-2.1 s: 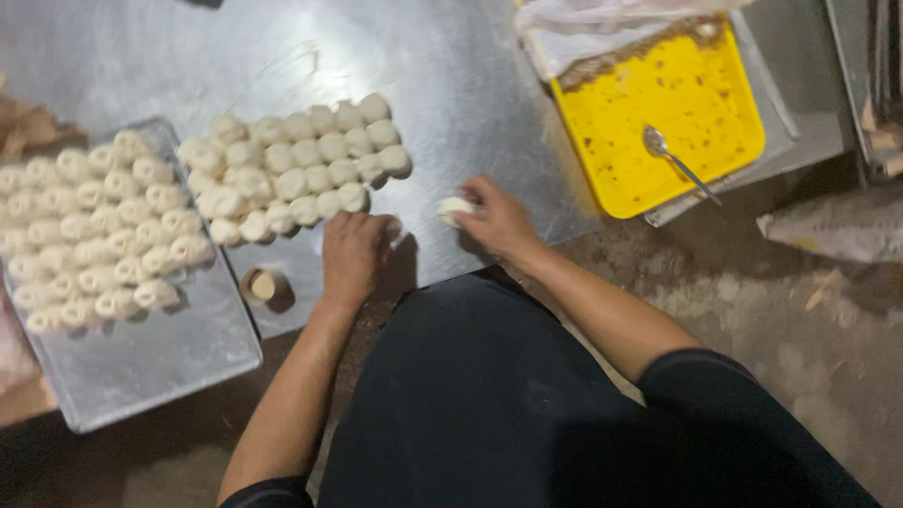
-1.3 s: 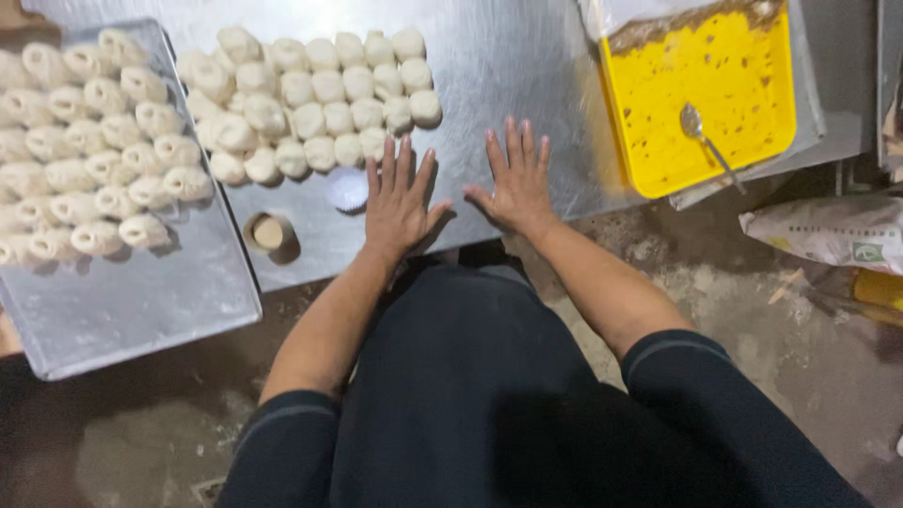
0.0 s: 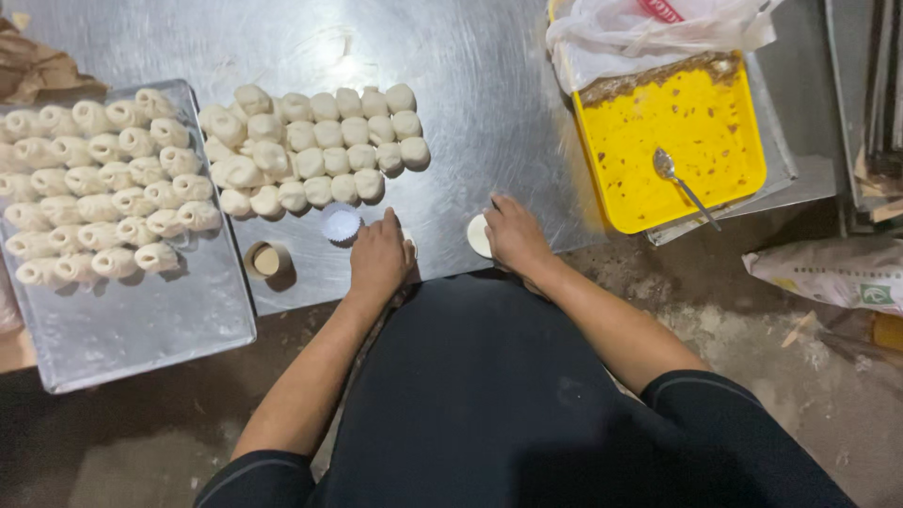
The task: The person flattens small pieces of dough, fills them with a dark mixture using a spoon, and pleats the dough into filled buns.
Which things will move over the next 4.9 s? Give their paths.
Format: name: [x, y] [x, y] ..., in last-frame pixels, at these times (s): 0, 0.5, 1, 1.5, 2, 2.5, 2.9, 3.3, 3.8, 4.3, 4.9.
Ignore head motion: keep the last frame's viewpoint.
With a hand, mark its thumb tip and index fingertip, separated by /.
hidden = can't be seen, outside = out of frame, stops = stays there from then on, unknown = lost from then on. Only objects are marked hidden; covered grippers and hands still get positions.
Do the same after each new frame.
white dough piece: [483, 234] [496, 244] [560, 108] stops
white dough piece: [405, 253] [456, 219] [512, 181] stops
white dough piece: [415, 151] [415, 151] [415, 151] [417, 140] [502, 234] [498, 237] [495, 239] [491, 242] [497, 248] [562, 138] [553, 145]
white dough piece: [389, 157] [389, 157] [389, 157] [389, 140] [420, 250] hidden hidden hidden hidden [479, 196] [479, 196]
left hand: [409, 241]/[389, 209] [407, 248]/[408, 243] [449, 159]/[446, 136] [392, 147]/[391, 145] [424, 248]/[416, 237] [455, 239]/[437, 199] [462, 239]/[438, 196] [447, 240]/[424, 207] [436, 250]/[422, 245] [404, 141]/[403, 122] [412, 130]/[407, 127]
right hand: [488, 229]/[486, 208] [506, 239]/[503, 233] [558, 151]/[572, 137] [411, 145]/[424, 137] [506, 233]/[511, 225] [465, 241]/[477, 194] [465, 234]/[475, 186] [481, 237]/[489, 196] [509, 248]/[512, 233] [522, 146]/[526, 126] [427, 125]/[434, 121]

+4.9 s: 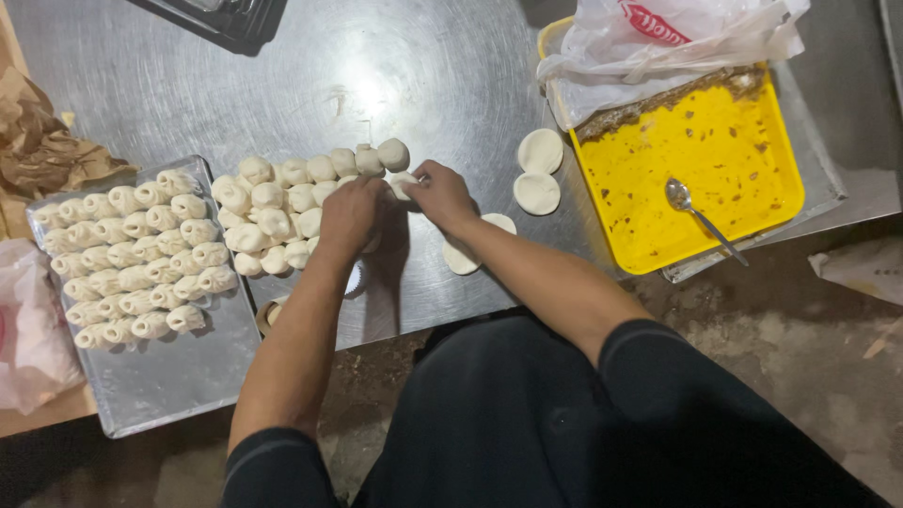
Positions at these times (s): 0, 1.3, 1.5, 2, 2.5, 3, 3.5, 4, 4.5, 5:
white dough piece: [404, 185] hidden hidden [500, 280] [499, 184] [510, 164] stops
white dough piece: [377, 189] hidden hidden [419, 303] [440, 239] [454, 222] stops
white dough piece: [394, 154] [394, 154] [394, 154] [394, 154] [394, 154] [398, 150] [480, 220] [531, 282] [517, 271] [528, 276]
white dough piece: [368, 161] [368, 161] [368, 161] [368, 161] [368, 161] [374, 157] [405, 250] [409, 303] [409, 298] [410, 293]
left hand: [388, 194]/[384, 191] [454, 276]/[422, 231] [457, 275]/[423, 229] [407, 302]/[403, 292] [425, 241]/[412, 227] [370, 154]/[368, 144] [413, 264]/[399, 241] [415, 284]/[405, 263] [455, 269]/[425, 221] [454, 263]/[422, 217]
right hand: [403, 185]/[413, 178] [466, 260]/[487, 206] [464, 257]/[485, 205] [509, 275]/[512, 261] [520, 186]/[524, 173] [399, 146]/[413, 125] [490, 225]/[496, 203] [535, 254]/[541, 230] [488, 236]/[515, 189] [497, 242]/[518, 193]

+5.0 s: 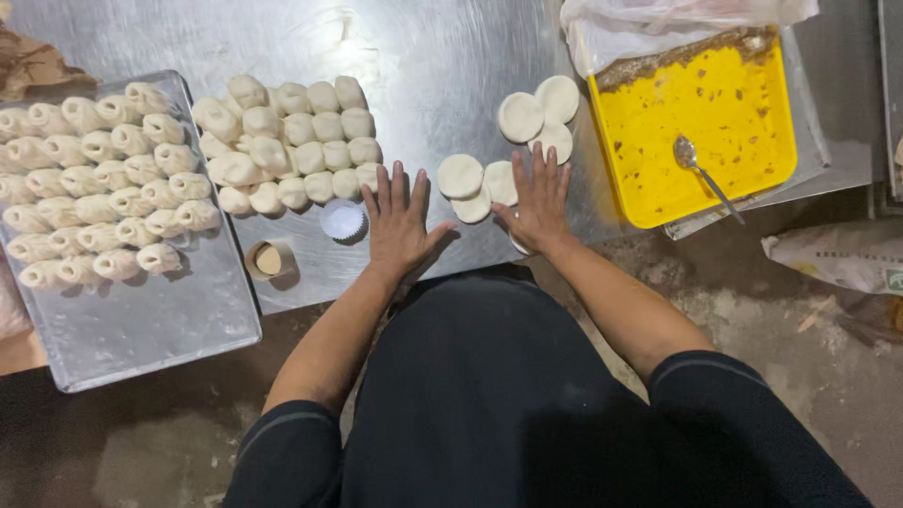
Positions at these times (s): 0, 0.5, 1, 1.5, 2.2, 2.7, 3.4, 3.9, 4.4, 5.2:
white dough piece: [526, 237] [522, 226] [554, 205] [572, 182] stops
white dough piece: [403, 254] [403, 249] [418, 259] [464, 278] [495, 258] [516, 248] [573, 249] [565, 237] [516, 216] [483, 214]
metal spoon: [704, 175] [704, 175] [704, 175] [704, 175] [704, 175] [714, 185] [705, 155] [763, 57] [728, 47] [695, 88]
left hand: [450, 222]/[416, 171] [397, 247]/[383, 237] [409, 257]/[405, 246] [433, 274]/[414, 224] [487, 251]/[489, 235] [493, 257]/[492, 229] [556, 246]/[539, 227] [544, 234]/[530, 214] [498, 219]/[487, 197] [467, 211]/[464, 201]
right hand: [493, 202]/[519, 149] [534, 223]/[545, 213] [570, 203]/[573, 182] [475, 254]/[472, 231] [601, 250]/[603, 219] [702, 228]/[704, 208] [717, 168]/[715, 159] [761, 91]/[769, 62] [718, 83]/[725, 64] [702, 98]/[698, 87]

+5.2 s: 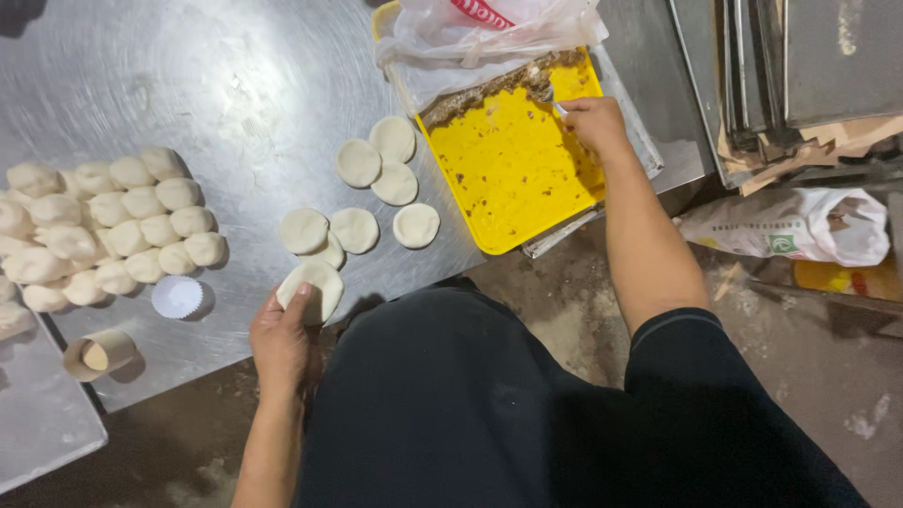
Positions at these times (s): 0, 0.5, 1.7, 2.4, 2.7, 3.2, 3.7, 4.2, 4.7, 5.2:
white dough piece: [310, 291] [421, 199] [534, 177] [552, 228] [541, 254] [439, 323] [321, 358] [313, 349] [347, 317] [353, 300]
metal spoon: [557, 106] [570, 118] [626, 179] [629, 172] stops
left hand: [303, 285]/[307, 271] [419, 189]/[419, 179] [549, 175]/[537, 155] [558, 238]/[552, 201] [545, 263]/[535, 216] [448, 335]/[420, 280] [331, 360]/[263, 304] [329, 357]/[238, 294] [348, 320]/[282, 270] [355, 302]/[281, 275]
right hand: [564, 116]/[560, 105] [579, 134]/[568, 118] [653, 197]/[637, 189] [578, 241]/[567, 193] [567, 270]/[564, 233] [475, 327]/[473, 314] [367, 340]/[345, 340] [354, 332]/[331, 327] [370, 320]/[335, 315] [380, 298]/[342, 280]

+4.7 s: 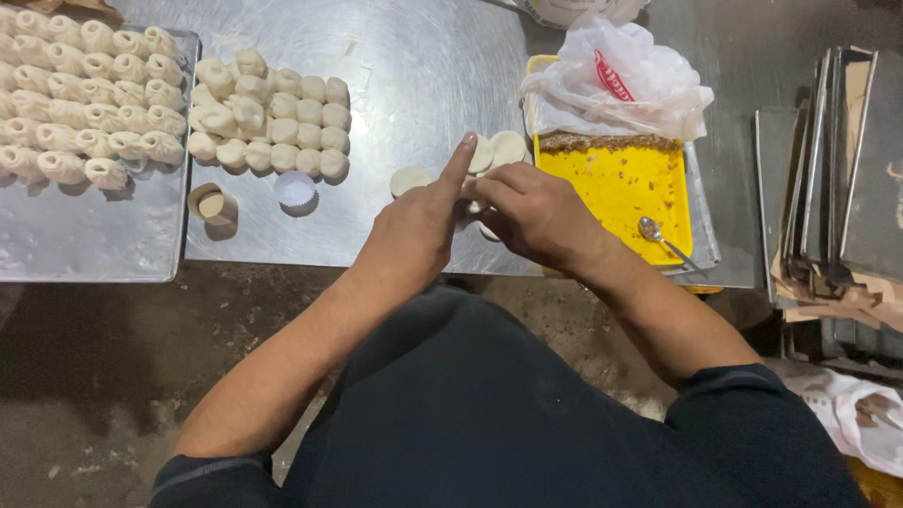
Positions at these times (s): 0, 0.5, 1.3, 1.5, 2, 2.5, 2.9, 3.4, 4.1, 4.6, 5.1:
white dough piece: [468, 202] [484, 186] [467, 191] [460, 186] [430, 202] [405, 215] [374, 227] [395, 228] [456, 236] [422, 260] [343, 279]
left hand: [458, 216]/[459, 135] [476, 197]/[468, 128] [459, 189]/[439, 124] [453, 191]/[436, 126] [422, 219]/[408, 175] [404, 221]/[396, 173] [327, 229]/[355, 202] [388, 203]/[385, 204] [442, 216]/[434, 208] [429, 289]/[397, 222] [353, 337]/[323, 240]
right hand: [479, 217]/[467, 190] [496, 201]/[486, 166] [488, 194]/[490, 186] [473, 190]/[459, 158] [444, 210]/[437, 176] [422, 222]/[407, 194] [401, 229]/[393, 217] [419, 238]/[404, 194] [476, 239]/[479, 228] [445, 265]/[430, 244] [390, 280]/[360, 264]

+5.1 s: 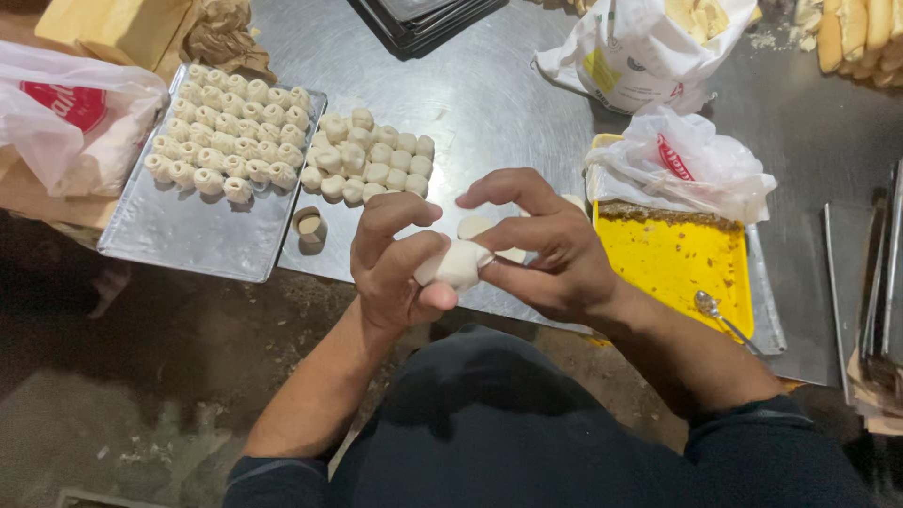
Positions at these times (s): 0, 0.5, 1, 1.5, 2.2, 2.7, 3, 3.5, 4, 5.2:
white dough piece: [453, 264] [425, 259] [437, 274] [500, 268] [569, 258] [573, 261] [544, 259] [442, 250] [412, 238] [471, 258]
white paper liner: [384, 219] [384, 219] [384, 219] [384, 219] [384, 219] [384, 219] [384, 219] [384, 219] [384, 219] [451, 247]
left hand: [462, 301]/[443, 233] [444, 240]/[424, 237] [439, 321]/[428, 240] [521, 276]/[500, 237] [595, 244]/[561, 246] [627, 294]/[567, 227] [581, 253]/[542, 239] [390, 251]/[383, 247] [323, 273]/[322, 269] [421, 228]/[426, 230]
right hand: [484, 276]/[467, 256] [463, 259]/[453, 251] [464, 286]/[455, 270] [527, 273]/[518, 245] [600, 265]/[610, 245] [576, 268]/[578, 257] [552, 267]/[548, 247] [457, 252]/[448, 239] [416, 234]/[416, 231] [477, 259]/[477, 260]

